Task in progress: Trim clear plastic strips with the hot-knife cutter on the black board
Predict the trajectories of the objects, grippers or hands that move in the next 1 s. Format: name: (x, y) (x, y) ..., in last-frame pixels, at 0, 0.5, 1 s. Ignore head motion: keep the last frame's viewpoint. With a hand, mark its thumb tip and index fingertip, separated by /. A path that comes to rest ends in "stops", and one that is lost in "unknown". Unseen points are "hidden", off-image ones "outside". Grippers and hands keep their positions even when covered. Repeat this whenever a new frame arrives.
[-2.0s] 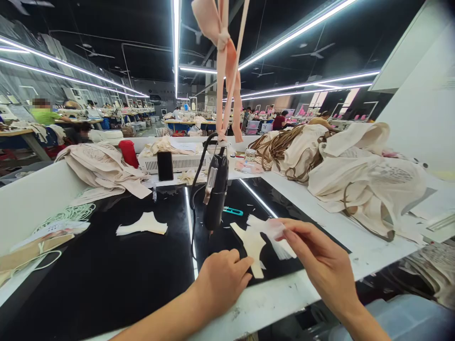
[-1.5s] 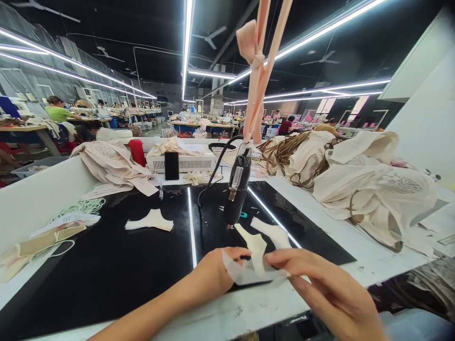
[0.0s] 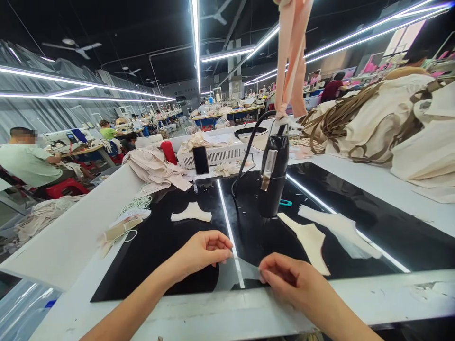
translucent Y-shaped plastic piece: (236, 273) (224, 267) (225, 260)
left hand: (236, 257)/(232, 252) (222, 251)/(220, 253) (220, 234)/(220, 235)

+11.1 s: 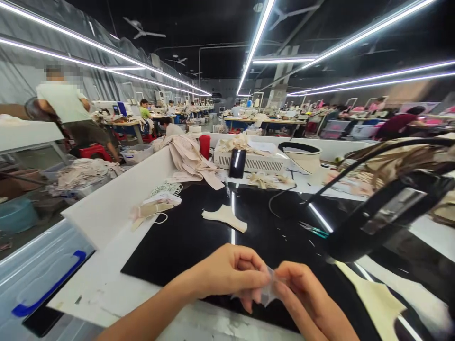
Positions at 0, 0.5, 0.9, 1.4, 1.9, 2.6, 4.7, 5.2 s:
translucent Y-shaped plastic piece: (266, 287) (266, 282) (262, 278) (258, 281) (258, 282) (257, 280) (272, 275) (277, 287)
left hand: (281, 280)/(265, 282) (268, 269)/(259, 273) (257, 271)/(252, 266) (246, 277)/(246, 285) (247, 276)/(245, 285) (243, 272)/(242, 283) (284, 311)/(261, 293) unknown

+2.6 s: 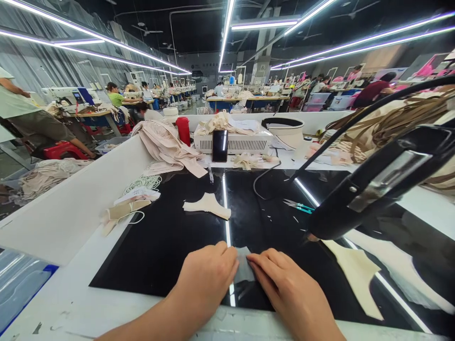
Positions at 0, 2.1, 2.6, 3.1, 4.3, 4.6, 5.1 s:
translucent Y-shaped plastic piece: (242, 264) (258, 255) (263, 266) (269, 279) (267, 281) stops
black hot-knife cutter: (384, 182) hidden hidden (356, 198) (321, 200) (316, 197) (313, 197)
left hand: (229, 259)/(229, 270) (270, 287)/(249, 273) unknown

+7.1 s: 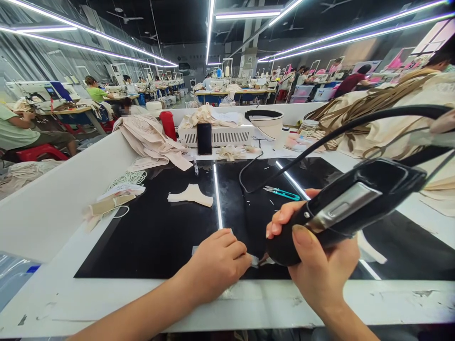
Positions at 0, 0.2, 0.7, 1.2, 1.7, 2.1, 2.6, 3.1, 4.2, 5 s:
translucent Y-shaped plastic piece: (250, 260) (250, 259) (251, 259) (250, 259) (250, 260) (251, 264) (251, 265) (251, 265) (226, 250) (226, 250)
black hot-knife cutter: (345, 208) (343, 208) (344, 208) (344, 207) (343, 208) (352, 199) (345, 205) (346, 206) (327, 202) (304, 201)
left hand: (246, 256)/(244, 263) (246, 255)/(248, 261) (253, 263)/(252, 266) (249, 263)/(251, 260) (250, 264)/(251, 268) (252, 266)/(252, 269) (252, 268)/(253, 271) (251, 269)/(252, 273) (203, 267)/(206, 251) (200, 260)/(206, 258)
right hand: (292, 222)/(310, 196) (291, 222)/(308, 196) (291, 221)/(306, 195) (293, 221)/(308, 195) (292, 222)/(308, 195) (295, 210)/(314, 188) (289, 220)/(308, 192) (288, 217)/(305, 194) (280, 202)/(302, 183) (266, 207)/(287, 183)

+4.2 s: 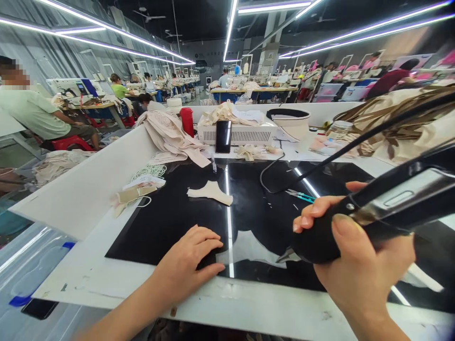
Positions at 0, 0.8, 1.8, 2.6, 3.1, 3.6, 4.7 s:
black hot-knife cutter: (384, 210) (355, 206) hidden hidden (282, 182) (273, 183) (298, 185)
right hand: (322, 205)/(346, 186) (306, 209)/(330, 186) unknown

